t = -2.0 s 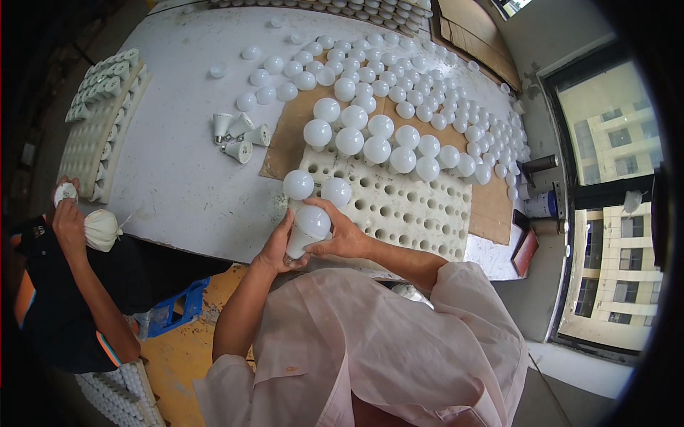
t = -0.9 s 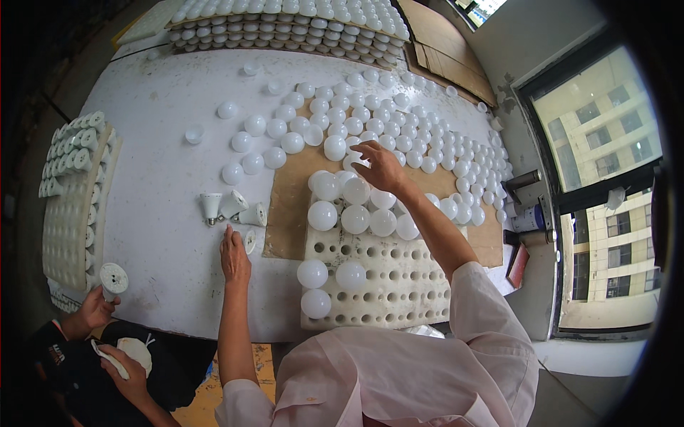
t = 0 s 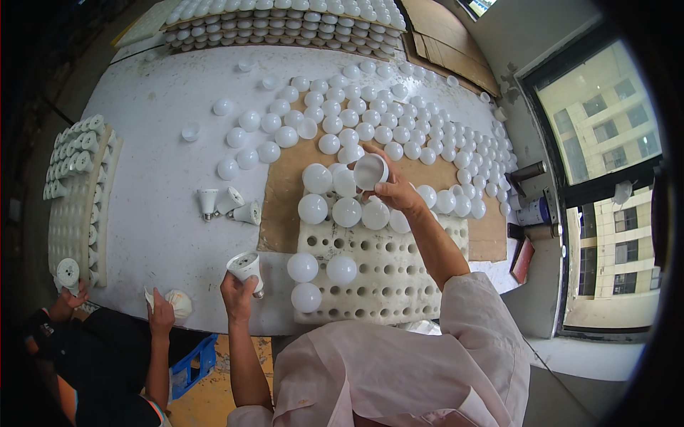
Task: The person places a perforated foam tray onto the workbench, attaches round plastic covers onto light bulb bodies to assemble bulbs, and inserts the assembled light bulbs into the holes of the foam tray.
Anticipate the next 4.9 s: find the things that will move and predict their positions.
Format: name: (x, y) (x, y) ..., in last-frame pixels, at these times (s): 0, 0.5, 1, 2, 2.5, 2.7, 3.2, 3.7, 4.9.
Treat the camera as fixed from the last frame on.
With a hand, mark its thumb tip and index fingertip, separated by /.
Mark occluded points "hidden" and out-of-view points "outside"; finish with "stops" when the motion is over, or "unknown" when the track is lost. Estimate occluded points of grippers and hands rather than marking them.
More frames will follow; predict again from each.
white bulb body: (247, 271) (329, 307) (328, 318) (323, 332) (330, 339) (334, 342) (320, 327) (318, 329) hidden
round white plastic bulb cover: (370, 172) (365, 282) (362, 296) (342, 327) (347, 335) (348, 336) (330, 309) (323, 309) (305, 324)
left hand: (254, 276)/(248, 259) (332, 324)/(335, 305) (335, 334)/(332, 311) (341, 338)/(332, 328) (344, 335)/(334, 325) (344, 335)/(335, 330) (303, 299)/(329, 298) (298, 296)/(335, 299) (243, 233)/(237, 214)
right hand: (377, 187)/(364, 149) (367, 310)/(350, 258) (363, 322)/(344, 274) (339, 342)/(325, 311) (332, 348)/(324, 332) (335, 350)/(327, 337) (333, 336)/(315, 290) (332, 338)/(311, 294) (334, 229)/(326, 209)

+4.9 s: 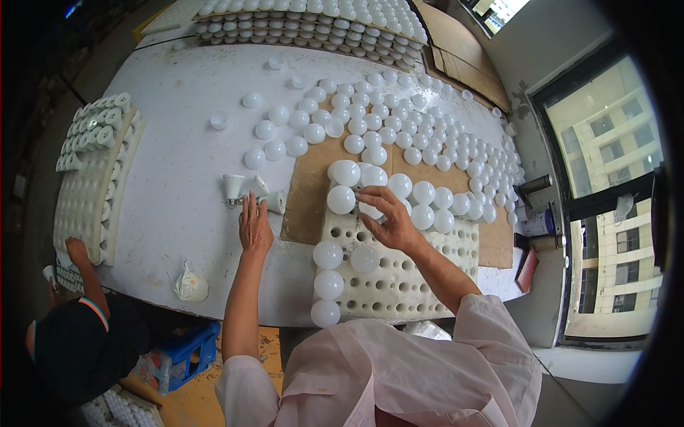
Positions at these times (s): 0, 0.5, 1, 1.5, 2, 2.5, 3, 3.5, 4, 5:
white bulb body: (274, 201) (275, 210) (264, 225) (287, 278) (362, 321) (358, 323) (358, 322) (360, 325) (363, 316) hidden
round white plastic bulb cover: hidden hidden (391, 122) (433, 238) (392, 293) (380, 299) (371, 309) (369, 319) (372, 304) (362, 286)
left hand: (263, 223)/(259, 203) (271, 220)/(269, 209) (278, 234)/(264, 226) (289, 284)/(289, 263) (354, 331)/(351, 307) (354, 333)/(352, 314) (359, 332)/(351, 315) (360, 330)/(352, 317) (365, 314)/(360, 307) (254, 227)/(241, 216)
right hand: (361, 218)/(356, 198) (342, 139)/(331, 118) (389, 129)/(396, 117) (454, 234)/(425, 225) (387, 318)/(376, 271) (375, 325)/(362, 281) (368, 331)/(352, 291) (354, 332)/(349, 304) (360, 319)/(358, 296) (362, 302)/(356, 284)

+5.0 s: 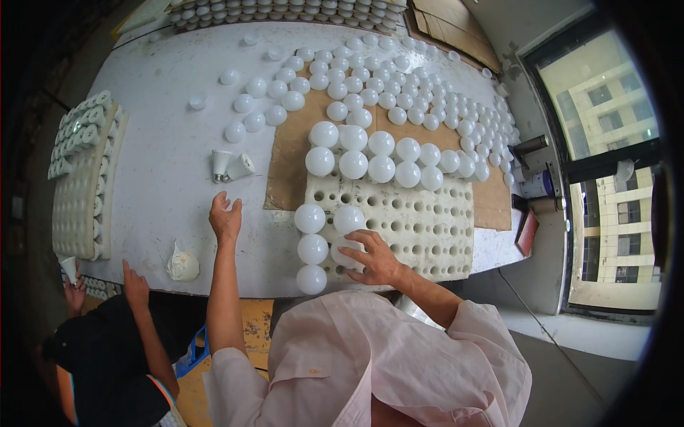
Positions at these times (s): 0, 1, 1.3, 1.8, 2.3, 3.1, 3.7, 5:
white bulb body: (240, 167) (281, 178) (282, 181) (265, 219) (335, 259) (328, 286) (345, 294) (356, 287)
round white plastic bulb cover: hidden (317, 139) (322, 126) (365, 155) (361, 232) (346, 275) (362, 283) (364, 281)
white bulb body: (220, 163) (263, 171) (261, 170) (235, 181) stops
left hand: (237, 202)/(224, 193) (284, 194)/(274, 182) (284, 200)/(274, 185) (279, 231)/(273, 214) (338, 276)/(335, 254) (340, 298)/(330, 283) (355, 303)/(346, 285) (368, 287)/(345, 275)
right hand: (350, 269)/(340, 249) (322, 142)/(314, 131) (328, 128)/(322, 117) (368, 169)/(356, 134) (364, 259)/(344, 211) (350, 297)/(322, 261) (353, 302)/(345, 283) (358, 292)/(353, 278)

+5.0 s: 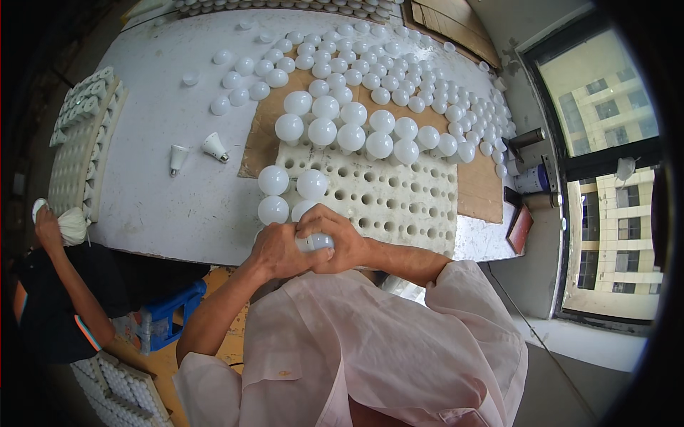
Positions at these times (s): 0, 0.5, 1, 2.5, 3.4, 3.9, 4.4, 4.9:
white bulb body: (305, 244) (326, 203) hidden hidden hidden hidden hidden hidden
round white plastic bulb cover: (321, 244) (347, 192) (313, 248) (305, 250) (305, 250) hidden hidden hidden
white bulb body: (177, 158) (177, 158) (177, 158) (210, 180) (290, 218) (287, 232) (300, 239) (306, 232)
round white plastic bulb cover: hidden hidden hidden (367, 82) (328, 207) (313, 230) (319, 242) (316, 231)
left hand: (325, 252)/(306, 240) (273, 207)/(277, 207) (188, 208)/(178, 197) (233, 229)/(227, 205) (301, 248)/(302, 225) (303, 256)/(294, 234) (311, 251)/(306, 240) (315, 245)/(306, 235)
right hand: (314, 256)/(305, 236) (328, 223)/(340, 176) (323, 264)/(305, 242) (361, 95)/(362, 73) (331, 238)/(309, 190) (317, 260)/(294, 209) (305, 256)/(296, 232) (307, 253)/(297, 229)

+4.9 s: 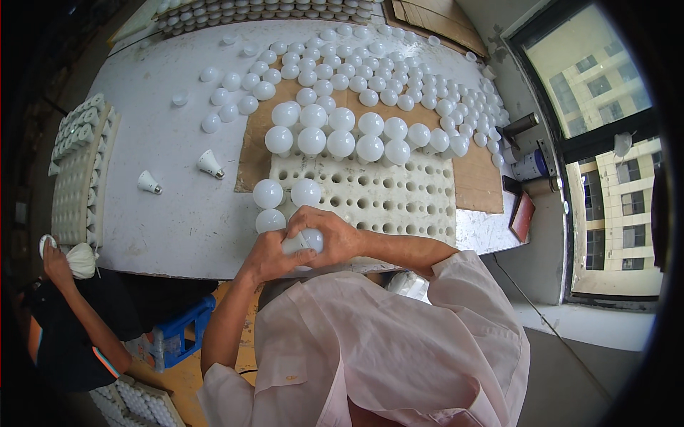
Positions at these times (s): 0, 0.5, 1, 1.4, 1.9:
left hand: (312, 254)/(304, 244) (312, 257)/(306, 239) (316, 258)/(302, 244) (316, 258)/(303, 245) (300, 232)/(309, 243)
right hand: (305, 262)/(293, 240) (308, 275)/(291, 244) (311, 265)/(296, 239) (310, 264)/(296, 244) (312, 259)/(293, 206)

